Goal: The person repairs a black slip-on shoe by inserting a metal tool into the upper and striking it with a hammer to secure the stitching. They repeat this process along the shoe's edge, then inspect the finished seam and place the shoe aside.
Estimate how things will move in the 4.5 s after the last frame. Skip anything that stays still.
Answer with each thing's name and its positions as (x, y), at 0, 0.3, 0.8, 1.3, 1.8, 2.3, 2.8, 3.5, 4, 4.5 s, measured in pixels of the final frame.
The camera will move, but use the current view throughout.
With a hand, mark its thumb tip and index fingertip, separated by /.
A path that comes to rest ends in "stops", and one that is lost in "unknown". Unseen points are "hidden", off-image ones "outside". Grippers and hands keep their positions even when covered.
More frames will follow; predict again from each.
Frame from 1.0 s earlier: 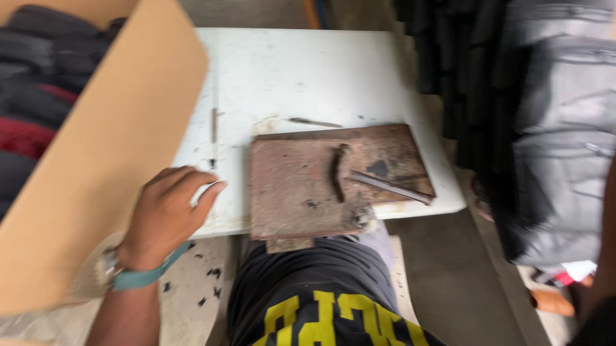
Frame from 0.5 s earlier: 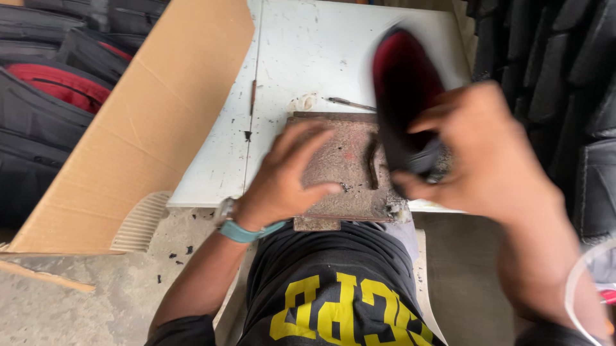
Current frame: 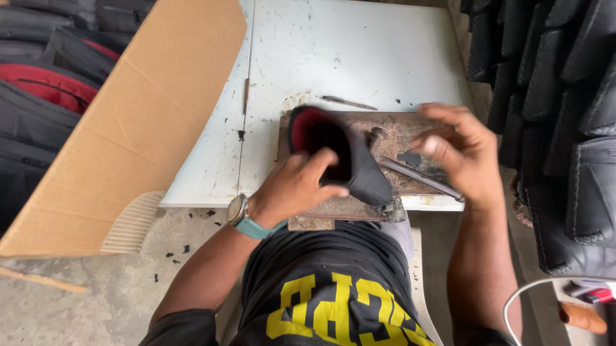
black leather pouch with red lining: (341, 156) (329, 176) (309, 150) (319, 137) (317, 141) (307, 173) (293, 172) (320, 125) (331, 132) (330, 135)
small black leather tab: (409, 160) (410, 155) (433, 124) (304, 172) (297, 164) (294, 212) (276, 209) (288, 135) (299, 149) (303, 146)
thin brown metal tool: (246, 95) (246, 95) (246, 95) (246, 95) (246, 95) (246, 95) hidden hidden (346, 159) (349, 159)
left hand: (345, 197)/(334, 166) (338, 235)/(318, 211) (290, 166)/(299, 155) (286, 160)/(299, 151) (302, 176)/(306, 168) (296, 217)/(276, 215) (279, 212)/(275, 206) (289, 140)/(290, 128) (283, 145)/(302, 138) (303, 153)/(306, 139)
right hand: (412, 156)/(412, 121) (412, 168)/(410, 144) (435, 126)/(449, 118) (328, 173)/(338, 161) (321, 167)/(337, 159) (249, 114)/(235, 111) (238, 93)/(234, 89) (319, 162)/(320, 164) (313, 157)/(318, 168) (318, 161)/(322, 167)

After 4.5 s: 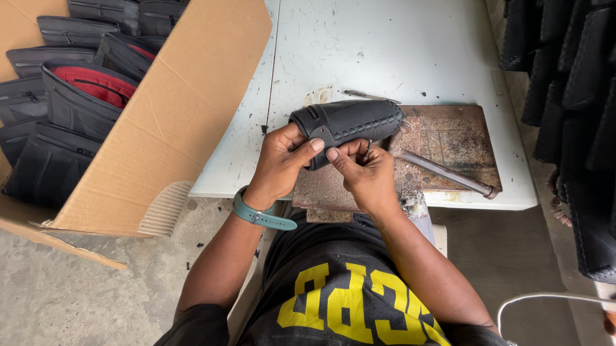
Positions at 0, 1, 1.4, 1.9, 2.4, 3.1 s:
small black leather tab: (321, 137) (324, 130) (316, 121) (321, 122) stops
thin brown metal tool: (367, 151) (405, 152) (406, 151) (390, 143) (371, 135) (350, 142)
left hand: (320, 144)/(323, 131) (325, 135)/(327, 120) (318, 124)/(319, 109) (325, 126)/(326, 112) (315, 128)/(317, 120) (311, 123)/(319, 122)
right hand: (334, 152)/(339, 159) (406, 151)/(390, 141) (408, 152)/(391, 141) (346, 144)/(373, 99) (337, 141)/(357, 98) (326, 139)/(327, 125)

